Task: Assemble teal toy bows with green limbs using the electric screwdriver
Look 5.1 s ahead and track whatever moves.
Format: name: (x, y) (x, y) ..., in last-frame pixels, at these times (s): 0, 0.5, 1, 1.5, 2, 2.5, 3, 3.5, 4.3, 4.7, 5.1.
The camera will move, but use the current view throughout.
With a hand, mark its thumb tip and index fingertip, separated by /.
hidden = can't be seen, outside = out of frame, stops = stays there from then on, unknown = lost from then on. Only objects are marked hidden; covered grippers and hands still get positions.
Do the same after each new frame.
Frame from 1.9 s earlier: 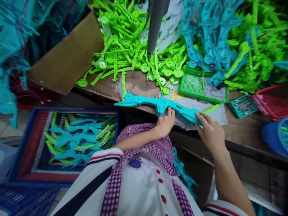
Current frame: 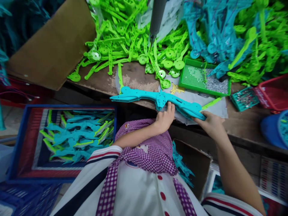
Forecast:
left hand: (174, 117)/(174, 103) (173, 116)/(173, 103) (173, 116)/(173, 103) (174, 116)/(174, 103) (173, 117)/(173, 104) (174, 118)/(173, 104) (172, 116)/(173, 104) (169, 119)/(173, 107) (145, 99)/(146, 92) (139, 96)/(139, 83) (121, 100)/(120, 98)
right hand: (192, 117)/(197, 119) (192, 119)/(198, 119) (168, 105)/(166, 96) (193, 110)/(192, 103) (192, 117)/(191, 104) (186, 116)/(187, 106) stops

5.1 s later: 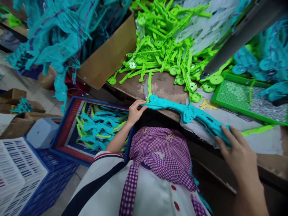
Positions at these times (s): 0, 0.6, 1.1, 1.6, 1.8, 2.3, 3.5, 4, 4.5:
left hand: (147, 106)/(146, 104) (176, 111)/(179, 105) stops
right hand: (216, 138)/(221, 125) (213, 138)/(222, 124) (199, 101)/(199, 91) (187, 118)/(188, 108) (188, 118)/(189, 108) (202, 112)/(198, 104) unknown

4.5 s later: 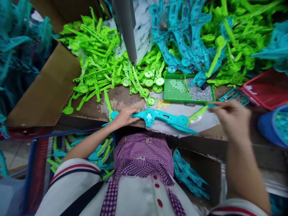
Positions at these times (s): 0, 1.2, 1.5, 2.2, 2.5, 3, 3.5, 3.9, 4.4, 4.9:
grey electric screwdriver: (126, 25) (126, 25) (126, 25) (126, 25) (126, 25) (126, 25) (126, 25) (122, 31) (201, 50) (204, 54)
small teal plastic piece: (211, 106) (162, 115) (163, 115) (164, 115) (163, 115) (162, 115) hidden hidden hidden hidden
right hand: (214, 105)/(218, 108) (163, 117)/(163, 118) (163, 118)/(164, 119) (163, 116)/(165, 117) (163, 117)/(165, 118) (162, 118)/(165, 118) (162, 116)/(164, 112) (108, 45)/(112, 38) (177, 62)/(182, 63) (186, 60)/(181, 66)

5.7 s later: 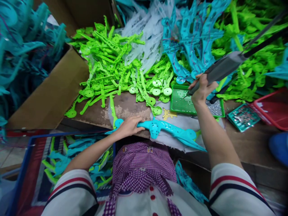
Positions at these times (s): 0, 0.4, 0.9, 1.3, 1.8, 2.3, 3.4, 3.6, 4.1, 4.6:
grey electric screwdriver: (219, 70) (246, 69) (180, 100) (166, 100) (226, 76) (207, 59) (195, 130) (191, 127) (190, 140) (221, 90)
right hand: (205, 74)/(197, 79) (233, 66)/(214, 68) (155, 112)/(153, 108) (148, 111)/(149, 112) (186, 81)/(180, 82) (192, 63)/(187, 70) (168, 139)/(161, 128) (166, 138)/(161, 129) (165, 145)/(162, 136) (182, 93)/(179, 94)

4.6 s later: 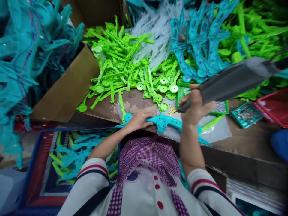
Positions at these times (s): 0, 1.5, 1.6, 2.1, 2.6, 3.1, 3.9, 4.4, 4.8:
grey electric screwdriver: (230, 83) (265, 92) (253, 104) (218, 102) (212, 103) (251, 86) (239, 71) (249, 98) (212, 102)
right hand: (193, 86)/(190, 87) (225, 83)/(210, 82) (214, 92)/(203, 88) (193, 108)/(187, 104) (188, 109)/(185, 109) (219, 86)/(211, 86) (219, 75)/(212, 79) (245, 94)/(218, 91) (189, 108)/(183, 105)

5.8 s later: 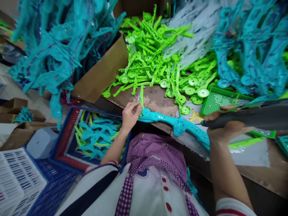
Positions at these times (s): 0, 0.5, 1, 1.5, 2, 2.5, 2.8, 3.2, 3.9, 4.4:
teal toy bow with green limbs: (180, 125) (181, 126) (187, 131) (195, 131) (194, 129) (195, 130) (192, 126) (190, 128) (191, 127) (193, 128)
grey electric screwdriver: (243, 116) (241, 113) (262, 118) (284, 70) outside outside (200, 96) (183, 96) outside (282, 62)
left hand: (143, 106)/(143, 103) (145, 105)/(142, 106) (153, 112)/(150, 107) (160, 114)/(154, 109) (161, 113)/(155, 108) (161, 114)/(155, 109) (160, 114)/(157, 110) (160, 114)/(158, 109) (149, 115)/(147, 108) (150, 118)/(149, 117)

